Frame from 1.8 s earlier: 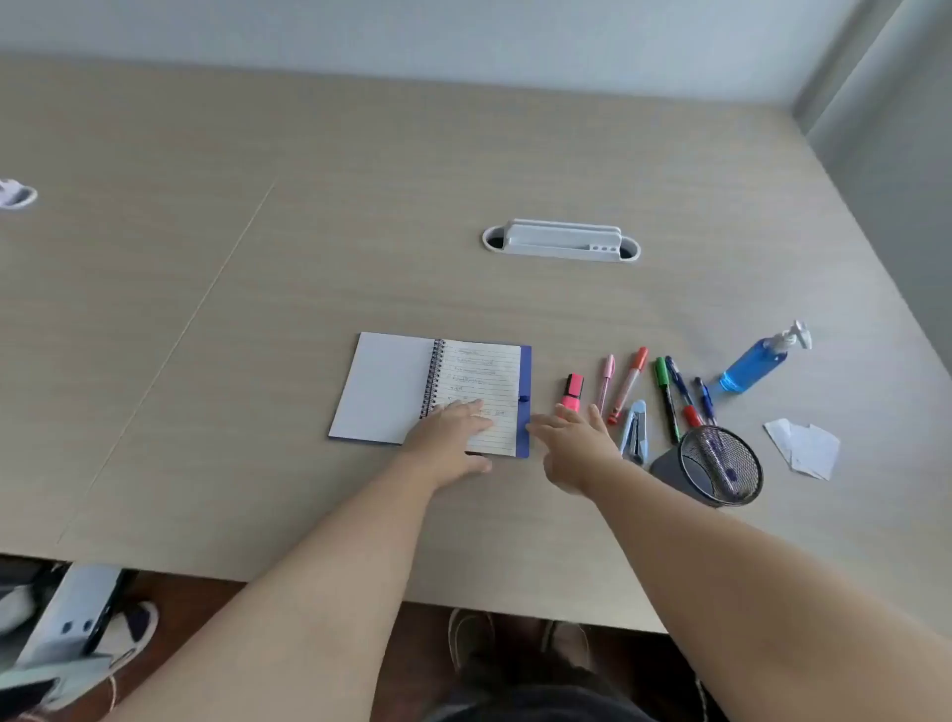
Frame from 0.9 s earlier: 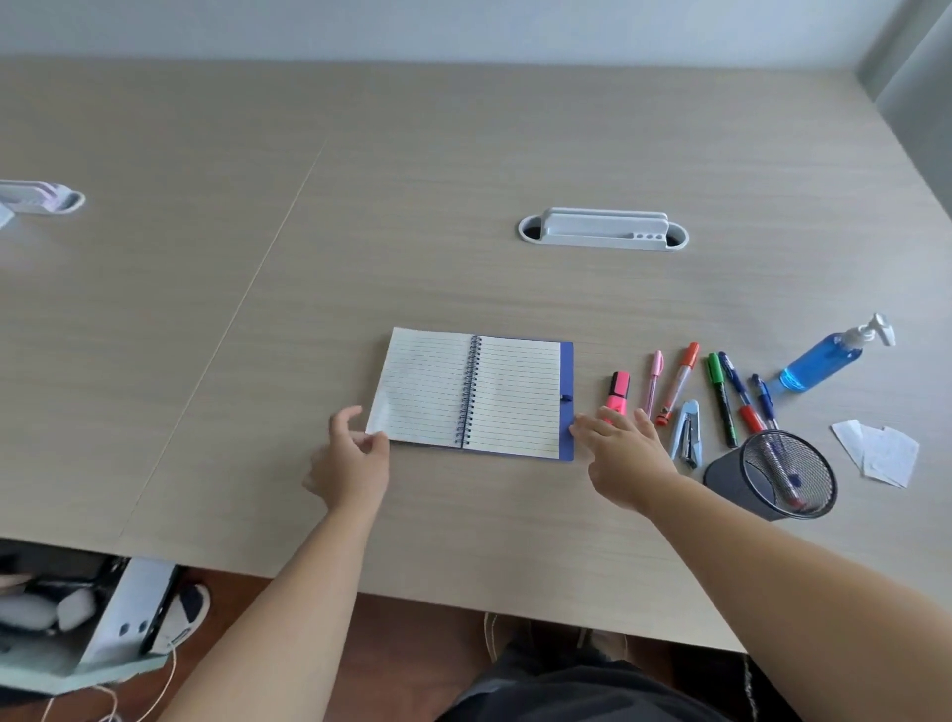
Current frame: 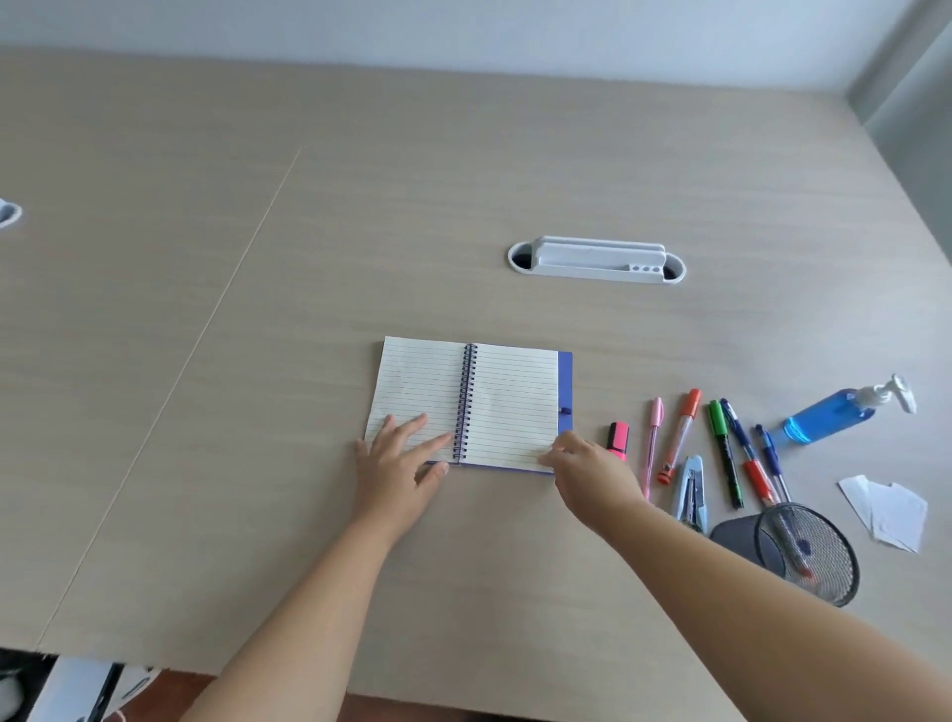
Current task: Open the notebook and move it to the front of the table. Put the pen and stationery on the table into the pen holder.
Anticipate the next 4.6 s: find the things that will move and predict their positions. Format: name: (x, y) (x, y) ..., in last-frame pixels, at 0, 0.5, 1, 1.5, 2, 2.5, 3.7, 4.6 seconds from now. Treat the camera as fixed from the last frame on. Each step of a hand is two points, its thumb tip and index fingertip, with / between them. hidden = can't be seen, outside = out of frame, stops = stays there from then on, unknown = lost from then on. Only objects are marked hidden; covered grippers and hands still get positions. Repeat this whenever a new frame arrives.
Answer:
spiral notebook with blue cover: (467, 405) (481, 321) (484, 315) stops
pink highlighter: (617, 444) (617, 444) (617, 444) (625, 466) (664, 490) (840, 555) (750, 547) (750, 547)
pink pen: (652, 444) (652, 444) (652, 444) (643, 453) (731, 447) (846, 539) (883, 537) (883, 537)
light blue stapler: (690, 494) (690, 494) (690, 494) (690, 494) (690, 494) hidden (782, 486) (783, 547)
red-capped marker: (775, 514) (775, 514) (775, 514) (775, 514) (775, 514) (775, 514) (928, 500) (824, 522)
left hand: (444, 461)/(449, 437) (462, 369)/(466, 348) (467, 362)/(468, 340) (634, 468)/(614, 432) (662, 469)/(653, 437) (837, 535)/(835, 493) (791, 492)/(737, 439) (794, 559)/(770, 531)
right hand: (571, 468)/(544, 460) (568, 371)/(550, 366) (561, 365)/(549, 357) (656, 422)/(652, 402) (740, 416)/(732, 381) (862, 535)/(866, 516) (940, 517)/(936, 494) (853, 552)/(848, 542)

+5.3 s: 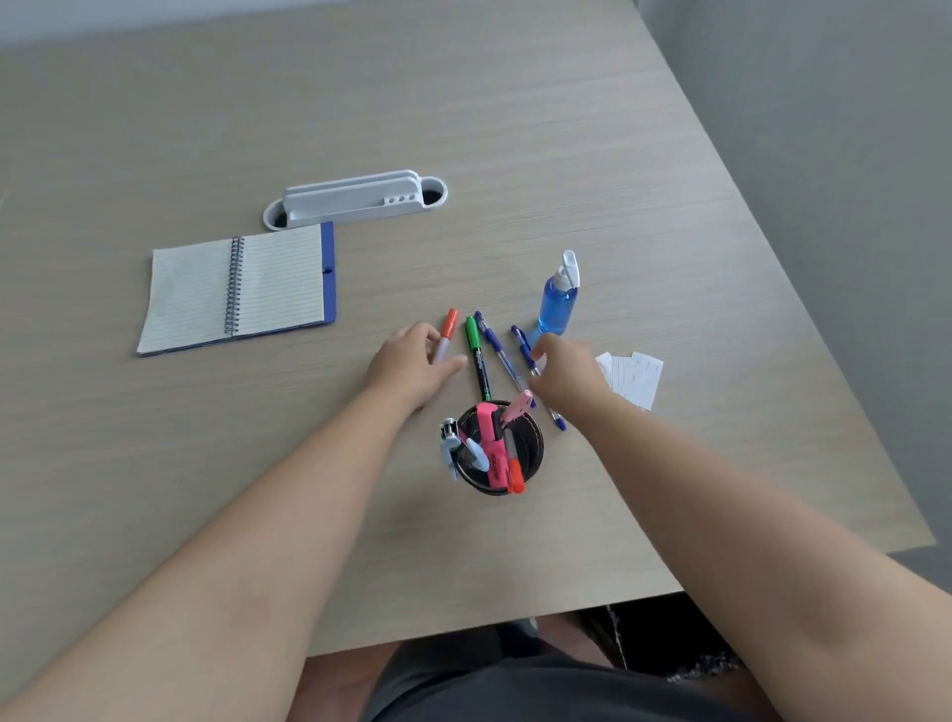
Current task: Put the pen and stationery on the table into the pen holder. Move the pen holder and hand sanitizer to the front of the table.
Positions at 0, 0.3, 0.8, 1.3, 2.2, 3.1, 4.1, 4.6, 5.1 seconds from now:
pink highlighter: (492, 444) (492, 444) (492, 444) (492, 444) (492, 444) (457, 409) hidden hidden hidden
pink pen: (513, 412) (513, 412) (513, 412) (513, 412) hidden (456, 354) (377, 167) stops
light blue stapler: (460, 450) (460, 450) (460, 450) (460, 450) (460, 450) (400, 390) (322, 187) stops
red-capped marker: (513, 464) (513, 464) (513, 464) (513, 464) (513, 464) (455, 418) (371, 207) stops
orange and green markers: (461, 347) (473, 350) (440, 331) (487, 384) (486, 439) (429, 391) (349, 189) stops
two blue pens: (521, 365) (528, 361) (499, 347) (595, 335) (526, 436) (449, 375) (366, 172) stops
black mesh pen holder: (498, 450) (498, 450) (498, 450) (498, 450) (498, 450) (443, 403) (376, 224) stops
blue hand sanitizer bottle: (558, 301) (558, 301) (558, 301) (558, 301) (558, 301) (558, 301) (558, 301) (556, 304) (445, 203)
left hand: (465, 358)/(438, 344) (495, 365)/(450, 333) (458, 329)/(443, 311) (511, 408)/(508, 372) (504, 438)/(489, 381) (438, 437)/(415, 345) (363, 222)/(341, 189) (354, 329)/(323, 299) (352, 325)/(326, 297)
right hand: (542, 378)/(537, 356) (545, 376)/(542, 352) (525, 376)/(535, 372) (578, 363)/(589, 343) (531, 447)/(519, 429) (463, 426)/(456, 367) (456, 329)/(438, 311) (525, 320)/(558, 296) (421, 219)/(446, 200)

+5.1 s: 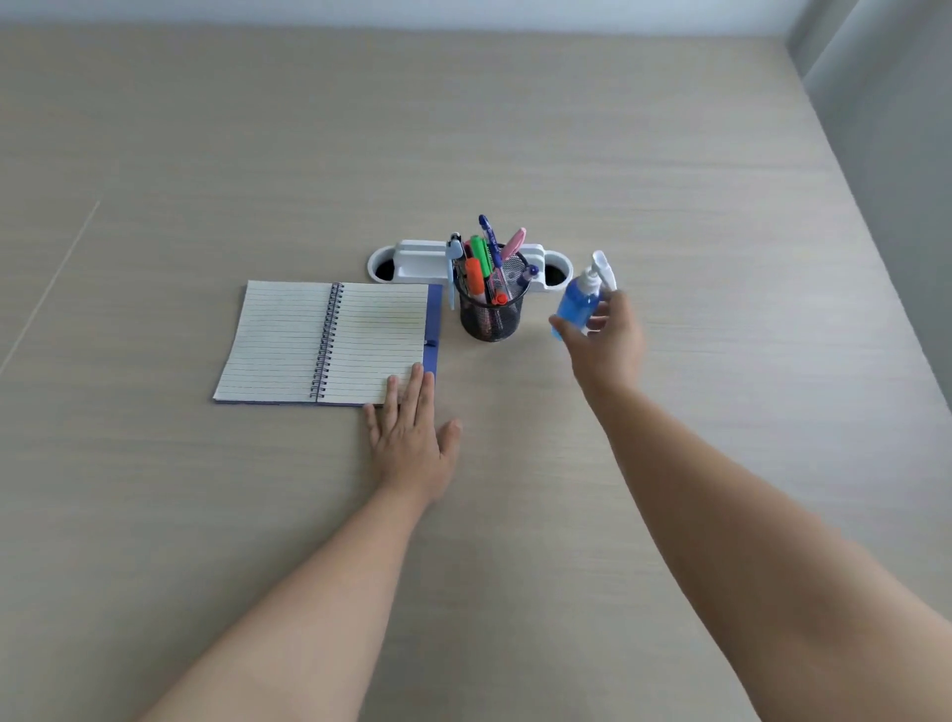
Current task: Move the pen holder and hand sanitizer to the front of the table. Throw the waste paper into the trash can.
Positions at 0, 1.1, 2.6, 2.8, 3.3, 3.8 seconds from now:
blue hand sanitizer bottle: (580, 301) (553, 301) stops
white paper slips: (776, 567) (776, 567) outside outside outside outside
small white paper slip: (736, 548) (736, 548) outside outside outside hidden
left hand: (451, 421)/(423, 375) (728, 583)/(721, 512) outside outside outside outside
right hand: (554, 319)/(585, 300) (805, 586)/(823, 534) outside outside outside outside

